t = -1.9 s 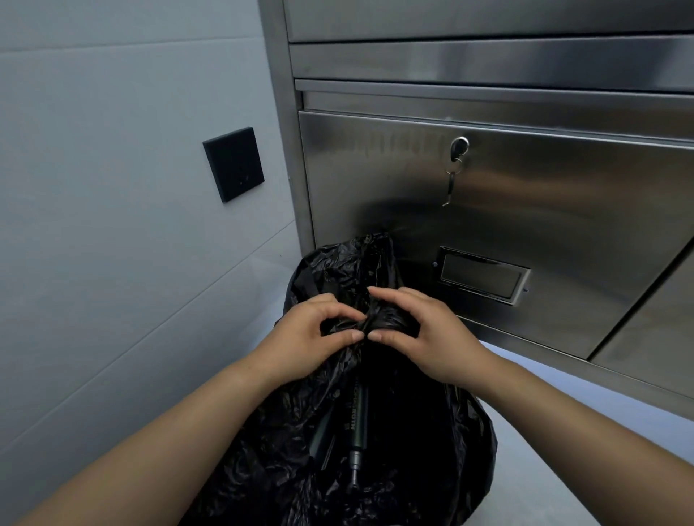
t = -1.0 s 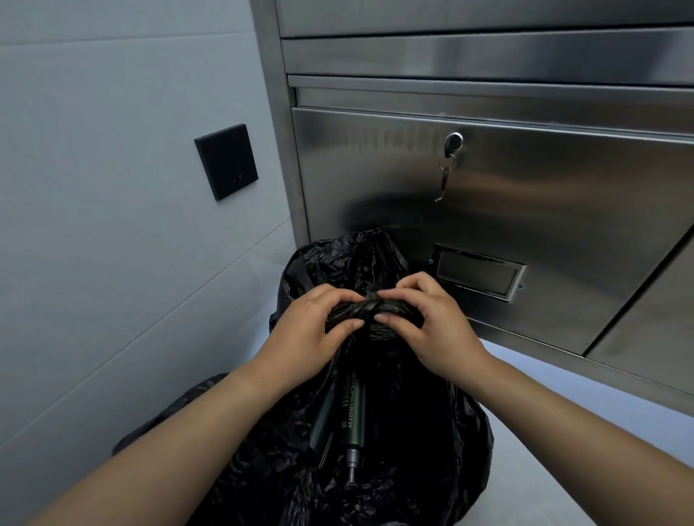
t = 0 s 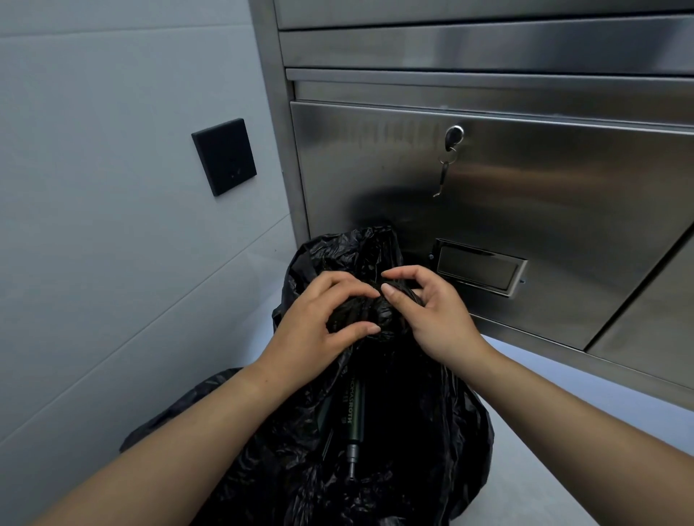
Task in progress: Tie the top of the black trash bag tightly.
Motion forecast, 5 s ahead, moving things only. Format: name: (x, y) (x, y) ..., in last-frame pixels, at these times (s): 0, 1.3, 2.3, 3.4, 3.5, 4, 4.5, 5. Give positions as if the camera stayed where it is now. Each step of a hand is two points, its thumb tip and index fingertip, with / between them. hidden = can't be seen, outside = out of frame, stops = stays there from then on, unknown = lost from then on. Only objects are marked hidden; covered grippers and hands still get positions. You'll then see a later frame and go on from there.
black trash bag: (334, 401) (338, 402) (343, 393) (340, 393) (340, 393) (346, 395) stops
left hand: (381, 323)/(383, 290) (368, 305)/(362, 306) (364, 315)/(358, 312) (318, 277)/(314, 284) (333, 285)/(318, 286) (362, 300)/(339, 295) (384, 309)/(385, 290) (357, 300)/(356, 299)
right hand: (381, 286)/(380, 274) (360, 325)/(361, 304) (377, 293)/(372, 287) (425, 283)/(424, 284) (418, 285)/(417, 288) (395, 295)/(400, 286) (387, 308)/(384, 288) (381, 311)/(386, 306)

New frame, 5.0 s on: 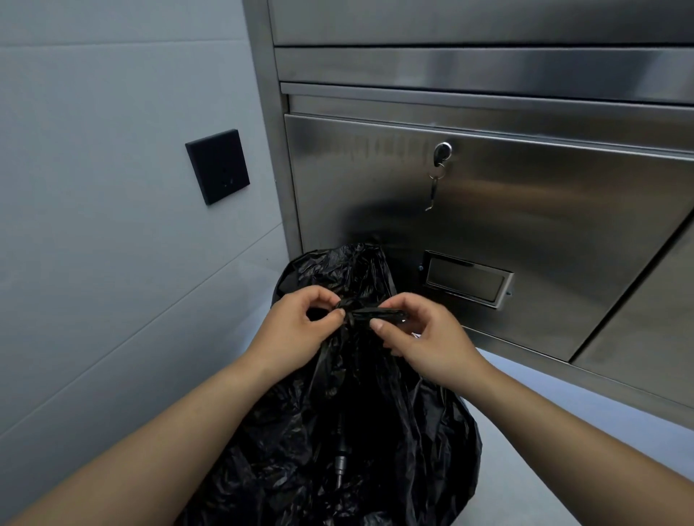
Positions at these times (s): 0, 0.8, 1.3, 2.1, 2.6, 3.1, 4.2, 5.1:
black trash bag: (336, 407) (333, 410) (309, 415) (312, 421) (313, 418) (313, 441) (316, 419) (322, 420)
left hand: (346, 311)/(345, 310) (347, 327)/(352, 314) (279, 304)/(284, 297) (299, 334)/(308, 332) (309, 313)/(316, 315) (308, 330)/(313, 332) (301, 298)/(307, 287) (293, 323)/(321, 314)
right hand: (369, 322)/(374, 317) (375, 317)/(376, 316) (412, 324)/(412, 325) (408, 336)/(404, 330) (397, 340)/(410, 335) (410, 341)/(412, 340) (405, 301)/(385, 301) (404, 357)/(418, 346)

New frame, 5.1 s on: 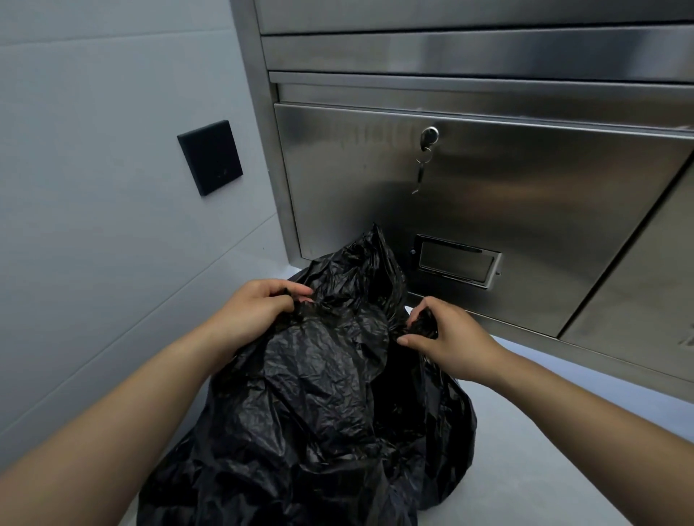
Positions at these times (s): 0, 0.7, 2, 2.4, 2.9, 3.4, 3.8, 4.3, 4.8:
black trash bag: (320, 396) (319, 400) (320, 399) (333, 380) (342, 390) (346, 394) (347, 398) (343, 406) (313, 430)
left hand: (290, 306)/(316, 297) (308, 321)/(314, 308) (249, 277)/(255, 276) (280, 251)/(274, 232) (347, 290)/(336, 274) (355, 288)/(353, 278) (371, 303)/(359, 278) (343, 316)/(345, 313) (301, 367)/(299, 350)
right hand: (396, 336)/(410, 325) (406, 361)/(407, 335) (430, 295)/(437, 297) (435, 256)/(433, 238) (386, 279)/(396, 249) (383, 261)/(373, 255) (366, 288)/(367, 278) (358, 309)/(352, 296) (309, 376)/(317, 330)

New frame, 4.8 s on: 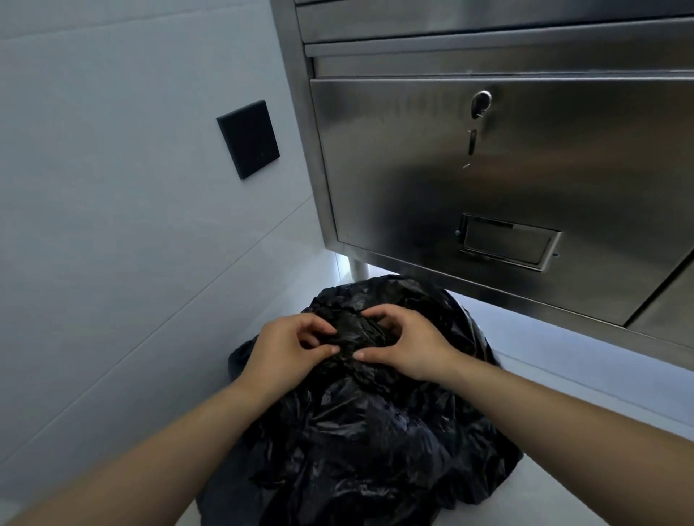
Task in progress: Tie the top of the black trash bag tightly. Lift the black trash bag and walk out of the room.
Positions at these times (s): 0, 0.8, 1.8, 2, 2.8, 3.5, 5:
black trash bag: (356, 412) (377, 403) (350, 413) (335, 383) hidden hidden hidden
left hand: (342, 350)/(340, 332) (378, 353)/(364, 299) (361, 339)/(362, 315) (348, 323)/(349, 279) unknown
right hand: (351, 359)/(358, 313) (384, 383)/(376, 283) (364, 349)/(359, 317) (338, 325)/(362, 253) unknown

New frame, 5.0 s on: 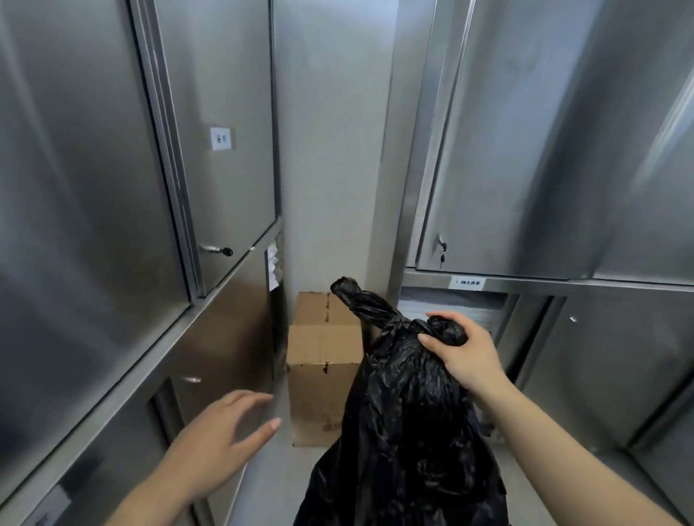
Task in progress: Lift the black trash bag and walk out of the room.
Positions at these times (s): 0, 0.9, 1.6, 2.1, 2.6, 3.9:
black trash bag: (410, 428) (343, 235) (357, 236) (373, 235) (356, 214) (338, 186)
left hand: (278, 425)/(280, 394) (289, 247)/(286, 243) (329, 234)/(330, 231) (348, 246)/(348, 240) (296, 210)/(295, 205) (304, 186)/(304, 182)
right hand: (417, 337)/(425, 318) (351, 156)/(357, 143) (364, 158)/(370, 146) (378, 161)/(384, 149) (372, 148)/(378, 138) (357, 155)/(360, 146)

